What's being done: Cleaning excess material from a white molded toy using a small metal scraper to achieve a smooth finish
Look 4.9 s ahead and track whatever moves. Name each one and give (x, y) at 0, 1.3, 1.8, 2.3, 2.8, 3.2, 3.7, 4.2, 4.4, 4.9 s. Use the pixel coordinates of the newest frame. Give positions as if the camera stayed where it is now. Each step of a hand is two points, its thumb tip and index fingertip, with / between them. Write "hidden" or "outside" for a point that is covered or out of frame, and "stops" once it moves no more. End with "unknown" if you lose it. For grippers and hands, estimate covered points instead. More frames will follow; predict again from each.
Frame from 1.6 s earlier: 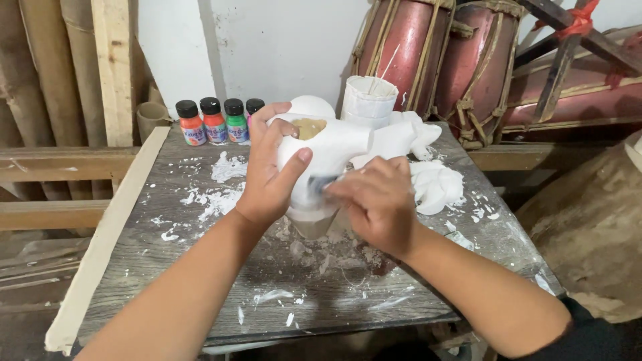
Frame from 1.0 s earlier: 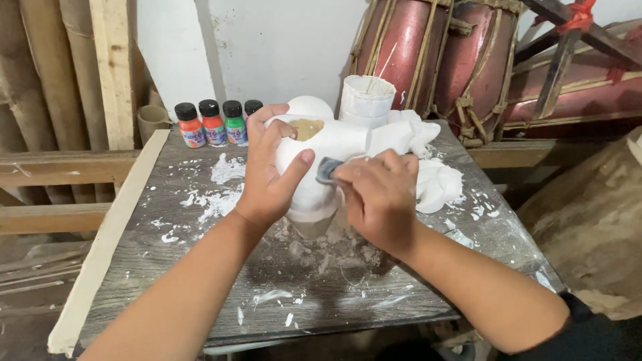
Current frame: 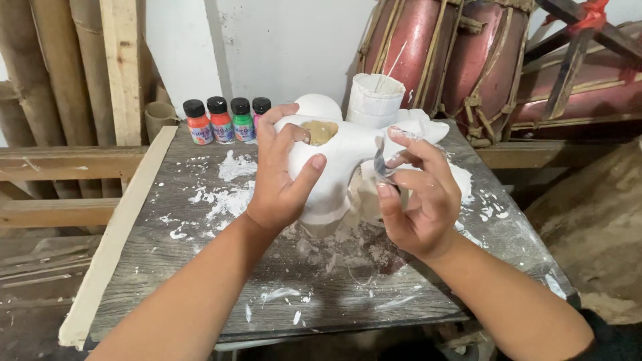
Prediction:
small gray scraper: (381, 165) (357, 162) (327, 200) (328, 201) (333, 182) (315, 214) (329, 199) (335, 186) (314, 213) (329, 202)
right hand: (385, 184)/(393, 183) (363, 169)/(361, 172) (336, 205)/(332, 212) (338, 208)/(331, 209) (345, 192)/(345, 194) (332, 211)/(323, 213) (339, 209)/(331, 211) (345, 199)/(339, 197) (327, 213)/(323, 215) (338, 212)/(330, 211)

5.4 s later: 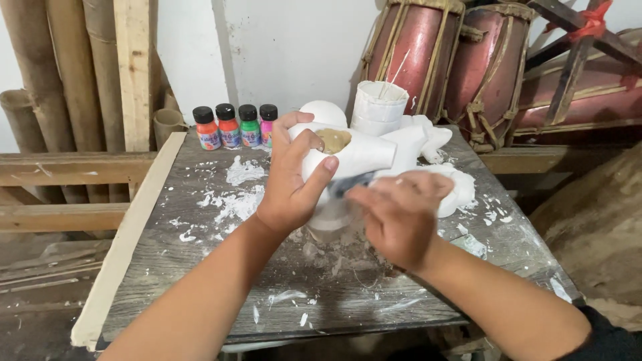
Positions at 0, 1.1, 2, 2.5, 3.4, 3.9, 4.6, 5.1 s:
small gray scraper: (349, 185) (373, 177) (419, 148) (420, 148) (373, 174) (378, 172) (376, 165) (373, 166)
left hand: (333, 162)/(318, 155) (342, 175)/(332, 135) (320, 194)/(296, 106) (341, 206)/(308, 113) (317, 187)/(324, 121) (337, 190)/(311, 122) (343, 210)/(301, 122) (354, 202)/(340, 122)
right hand: (362, 200)/(353, 202) (389, 169)/(385, 175) (433, 138)/(422, 133) (426, 139)/(414, 127) (368, 207)/(371, 193) (369, 195)/(392, 175) (370, 184)/(390, 170) (366, 187)/(380, 174)

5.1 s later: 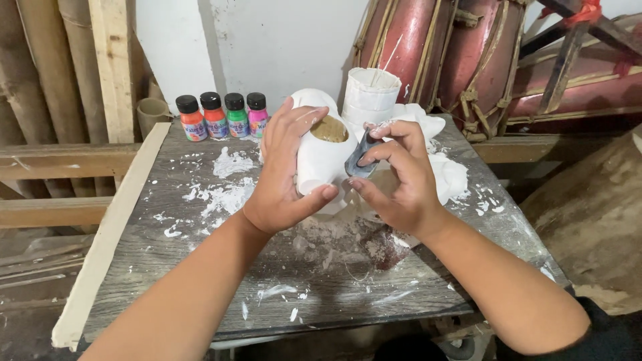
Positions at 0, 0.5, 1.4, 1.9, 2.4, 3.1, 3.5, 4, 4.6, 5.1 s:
small gray scraper: (361, 156) (362, 150) (347, 170) (339, 181) (338, 184) (347, 176) (348, 174) (350, 171) (348, 177) (347, 177)
left hand: (341, 194)/(327, 110) (337, 190)/(332, 116) (336, 182)/(319, 137) (332, 179)/(320, 134) (336, 182)/(323, 135) (338, 185)/(324, 137) (337, 183)/(324, 136) (334, 179)/(322, 136) (338, 185)/(327, 140) (338, 187)/(324, 141)
right hand: (355, 179)/(369, 164) (364, 160)/(367, 151) (328, 197)/(320, 201) (348, 191)/(329, 183) (348, 196)/(325, 181) (356, 179)/(347, 178) (323, 207)/(323, 204) (355, 179)/(351, 176) (352, 186)/(345, 182) (324, 212)/(313, 209)

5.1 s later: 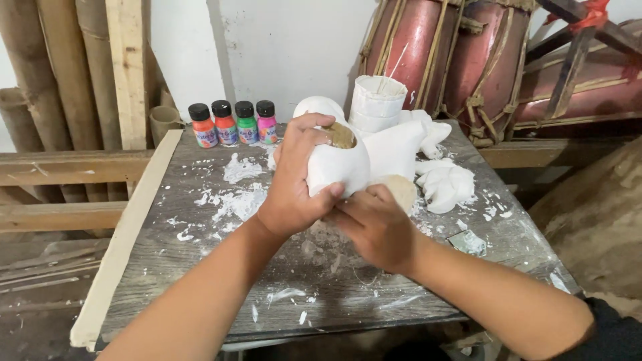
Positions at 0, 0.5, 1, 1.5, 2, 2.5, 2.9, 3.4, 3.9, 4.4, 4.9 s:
small gray scraper: (355, 182) (354, 183) (355, 183) (355, 184) (356, 182) (357, 180) (349, 187) (344, 196) (337, 205) (338, 197) (427, 143)
right hand: (333, 216)/(321, 213) (360, 191)/(353, 186) (335, 218)/(327, 210) (360, 190)/(352, 188) (336, 208)/(328, 210) (361, 189)/(355, 184) (357, 197)/(342, 187) (349, 197)/(344, 199) (336, 207)/(335, 207) (351, 196)/(347, 196) (440, 151)/(439, 155)

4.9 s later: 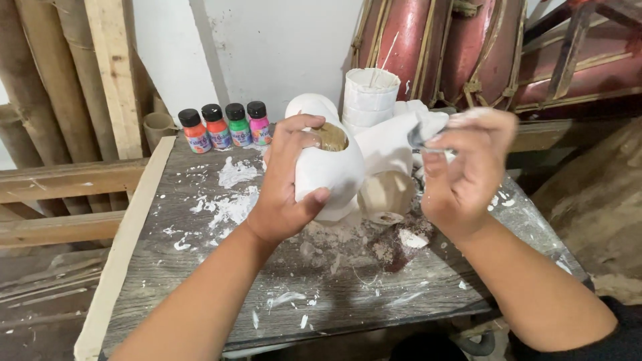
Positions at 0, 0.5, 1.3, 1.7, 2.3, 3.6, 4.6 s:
small gray scraper: (419, 139) (409, 160) (412, 178) (415, 188) (406, 196) (404, 197) (400, 199)
left hand: (330, 197)/(321, 153) (325, 194)/(318, 151) (320, 209)/(281, 128) (393, 212)/(402, 198) (381, 206)/(389, 206) (382, 207)/(389, 209) (378, 200)/(384, 211)
right hand: (433, 147)/(433, 152) (423, 144)/(413, 141) (428, 161)/(414, 161) (428, 165)/(417, 171) (417, 182)/(408, 186) (413, 183)/(408, 187) (411, 185)/(404, 184)

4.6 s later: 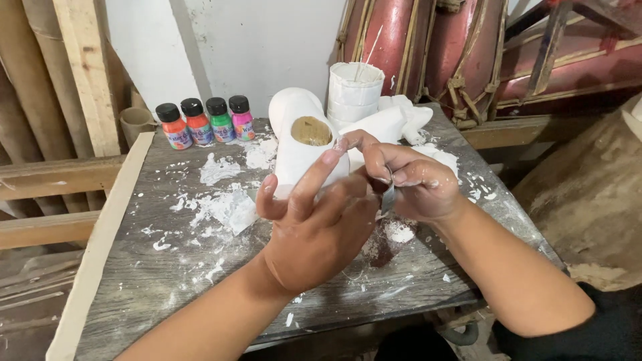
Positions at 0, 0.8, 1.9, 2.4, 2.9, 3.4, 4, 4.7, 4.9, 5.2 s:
small gray scraper: (387, 195) (391, 193) (391, 196) (392, 196) (405, 145) (348, 148) (338, 157) (346, 136) (333, 166) (333, 160)
left hand: (365, 196)/(371, 207) (360, 198)/(374, 206) (365, 202)/(369, 200) (365, 197)/(367, 196) (376, 208)/(345, 201) (309, 175)/(303, 118) (312, 175)/(308, 139) stops
right hand: (398, 180)/(391, 179) (401, 179)/(393, 178) (402, 180)/(395, 183) (401, 179)/(394, 183) (420, 136)/(416, 133) (353, 161)/(339, 165) (344, 169)/(334, 174) (359, 140)/(345, 146) (343, 174)/(329, 187) (346, 164)/(329, 177)

